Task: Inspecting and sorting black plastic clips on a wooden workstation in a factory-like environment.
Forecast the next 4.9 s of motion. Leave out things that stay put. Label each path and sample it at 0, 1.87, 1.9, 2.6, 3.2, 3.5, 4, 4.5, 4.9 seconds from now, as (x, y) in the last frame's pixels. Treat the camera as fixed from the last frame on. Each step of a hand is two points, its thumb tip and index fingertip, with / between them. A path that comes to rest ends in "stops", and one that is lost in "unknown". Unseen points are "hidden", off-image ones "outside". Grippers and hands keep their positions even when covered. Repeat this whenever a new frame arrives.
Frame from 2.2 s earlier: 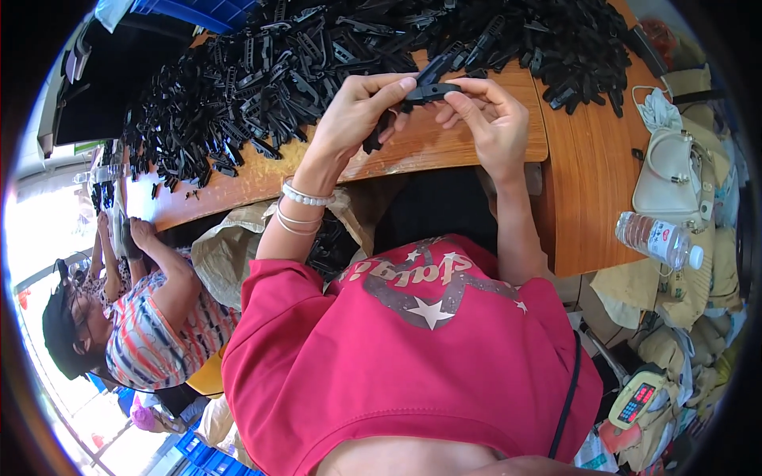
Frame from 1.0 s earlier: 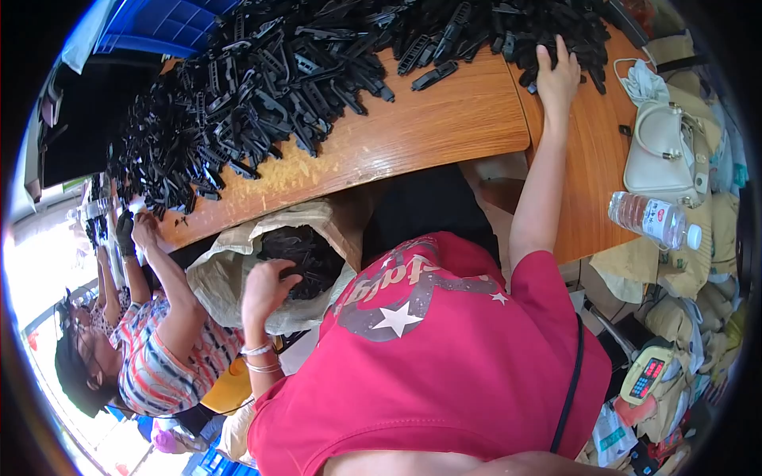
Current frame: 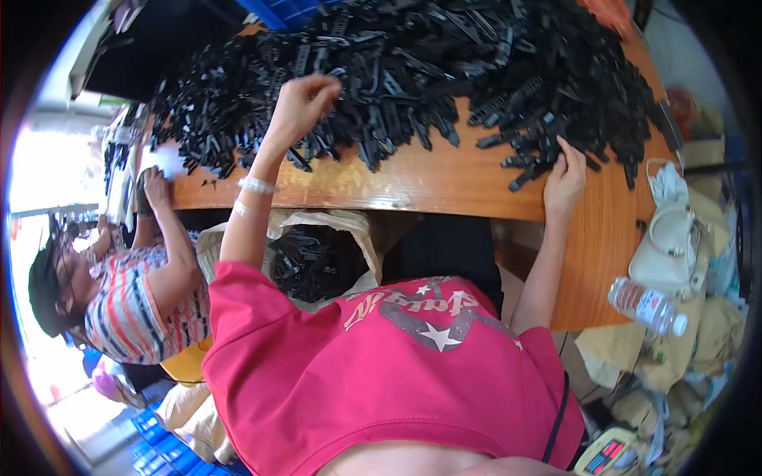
long black plastic clip body: hidden (436, 133) (442, 134) (416, 151) hidden hidden hidden hidden hidden
long black plastic clip body: hidden hidden hidden hidden (319, 57) (379, 88) (433, 132) (453, 130) (450, 145)
short black plastic clip lever: hidden hidden hidden hidden (557, 171) (507, 154) (449, 145) (454, 149) (455, 157)
left hand: (333, 89)/(337, 87) (440, 160)/(437, 134) (439, 162)/(438, 135) (419, 147)/(423, 139) (313, 54)/(305, 52) (387, 84)/(378, 74) (434, 120)/(446, 126) (437, 124)/(451, 143) (459, 170)/(452, 143)
right hand: (561, 159)/(559, 138) (455, 148)/(460, 124) (454, 150)/(462, 121) (480, 155)/(481, 142) (555, 175)/(557, 169) (522, 161)/(513, 149) (461, 149)/(460, 138) (469, 154)/(471, 147) (470, 157)/(477, 130)

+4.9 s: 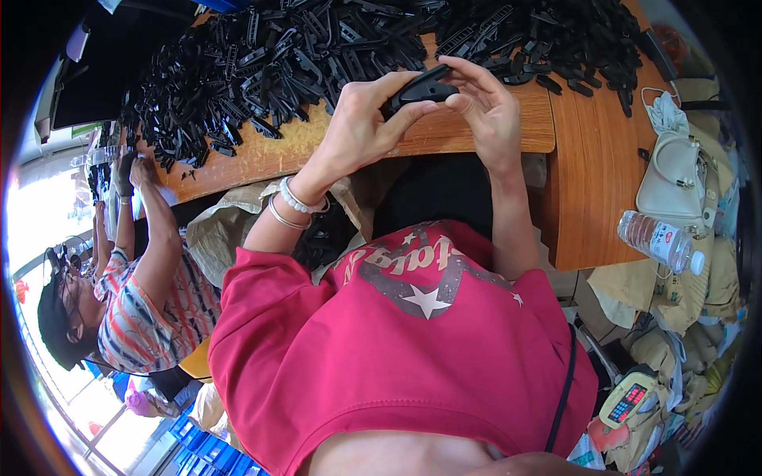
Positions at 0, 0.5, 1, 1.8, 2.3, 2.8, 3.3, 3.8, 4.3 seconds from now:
long black plastic clip body: (420, 81) (347, 126) hidden hidden hidden hidden hidden hidden hidden
short black plastic clip lever: (427, 93) (356, 131) hidden hidden hidden hidden hidden hidden hidden
long black plastic clip body: hidden hidden hidden (377, 77) (396, 76) (371, 99) hidden hidden hidden
short black plastic clip lever: hidden hidden (497, 112) (402, 82) (401, 88) (386, 103) hidden hidden hidden
long black plastic clip body: hidden hidden hidden hidden hidden hidden hidden (277, 12) (374, 57)
short black plastic clip lever: hidden hidden hidden hidden hidden hidden (483, 100) (487, 90) (434, 96)
left hand: (433, 105)/(423, 79) (349, 156)/(349, 139) (268, 70)/(265, 68) (373, 59)/(388, 80) (398, 101)/(401, 71) (380, 99)/(383, 85) (270, 17)/(269, 10) (282, 23)/(285, 16) (397, 54)/(386, 59)
right hand: (444, 90)/(447, 61) (429, 94)/(430, 68) (496, 118)/(506, 107) (429, 76)/(416, 63) (414, 92)/(415, 61) (423, 103)/(425, 90) (485, 103)/(491, 90) (491, 98)/(493, 85) (457, 97)/(453, 82)

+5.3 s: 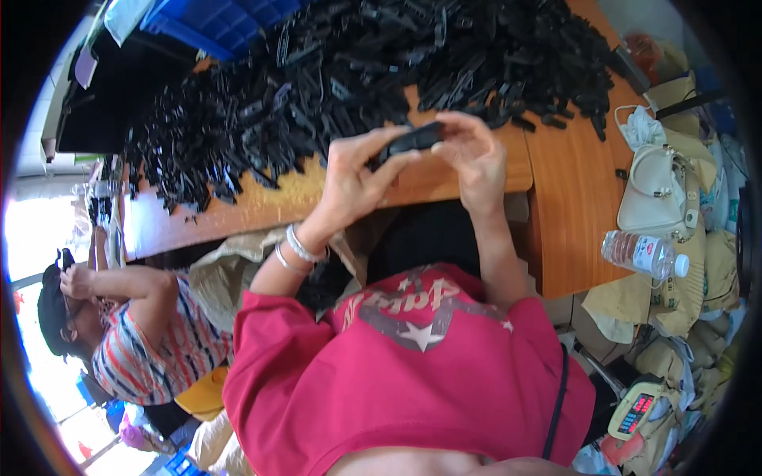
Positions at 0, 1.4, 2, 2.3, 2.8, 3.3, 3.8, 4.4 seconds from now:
long black plastic clip body: hidden (390, 121) (408, 141) (409, 164) hidden hidden hidden hidden
short black plastic clip lever: hidden (429, 135) (409, 156) (414, 171) hidden hidden hidden hidden
long black plastic clip body: hidden hidden hidden hidden (372, 130) (405, 144) (422, 138) (400, 161)
short black plastic clip lever: hidden hidden hidden hidden (474, 121) (438, 149) (429, 150) (413, 160)
left hand: (413, 155)/(410, 134) (382, 132)/(383, 100) (405, 165)/(406, 133) (411, 179)/(412, 155) (368, 120)/(365, 120) (412, 145)/(400, 147) (428, 160)/(424, 150) (413, 179)/(411, 166)
right hand: (432, 145)/(439, 115) (446, 134)/(442, 120) (426, 154)/(429, 126) (425, 168)/(427, 151) (482, 126)/(484, 120) (457, 143)/(449, 134) (441, 151)/(443, 142) (446, 140)/(447, 128)

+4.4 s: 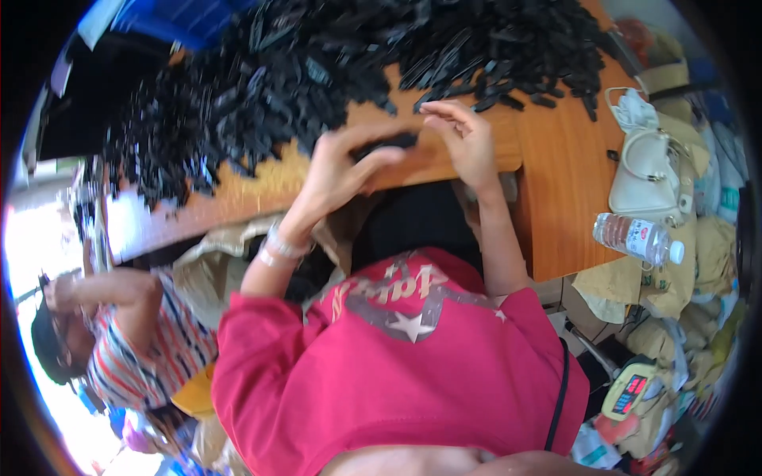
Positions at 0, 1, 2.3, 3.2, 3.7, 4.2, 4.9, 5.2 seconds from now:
long black plastic clip body: hidden hidden (401, 109) (415, 137) hidden hidden hidden hidden
short black plastic clip lever: hidden (475, 87) (437, 139) (423, 145) hidden hidden hidden hidden
short black plastic clip lever: hidden hidden hidden hidden (480, 115) (481, 114) (438, 137) (430, 134)
long black plastic clip body: hidden hidden hidden (370, 105) (367, 112) (377, 110) (375, 153) (372, 161)
left hand: (396, 162)/(393, 149) (324, 147)/(320, 135) (399, 113)/(397, 102) (426, 155)/(425, 128) (404, 90)/(398, 93) (393, 79)/(392, 72) (412, 118)/(413, 112) (411, 130)/(421, 123)
right hand: (429, 121)/(431, 108) (461, 96)/(471, 80) (440, 140)/(442, 132) (433, 140)/(436, 121) (480, 119)/(483, 107) (476, 121)/(478, 106) (449, 142)/(443, 123) (446, 141)/(441, 126)

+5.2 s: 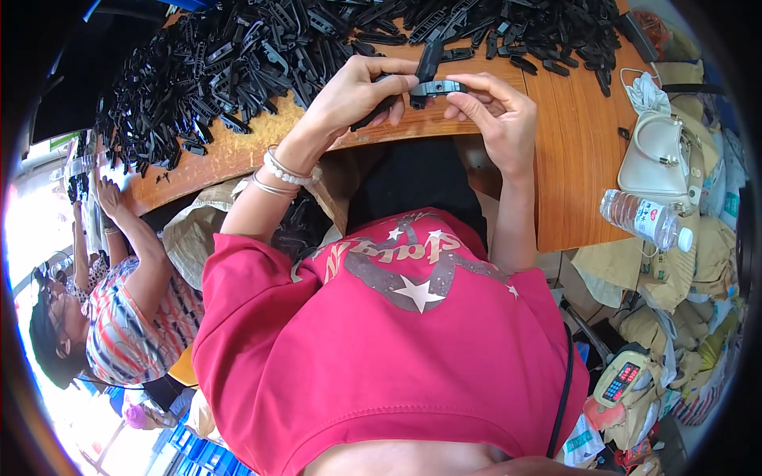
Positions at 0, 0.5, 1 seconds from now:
long black plastic clip body: (426, 71) (417, 71) (415, 83)
short black plastic clip lever: (437, 88) (426, 90) (416, 95)
left hand: (417, 82)/(428, 76) (418, 103)/(410, 64) (404, 114)/(401, 80)
right hand: (455, 95)/(449, 79) (446, 90)/(445, 76) (427, 104)/(435, 66)

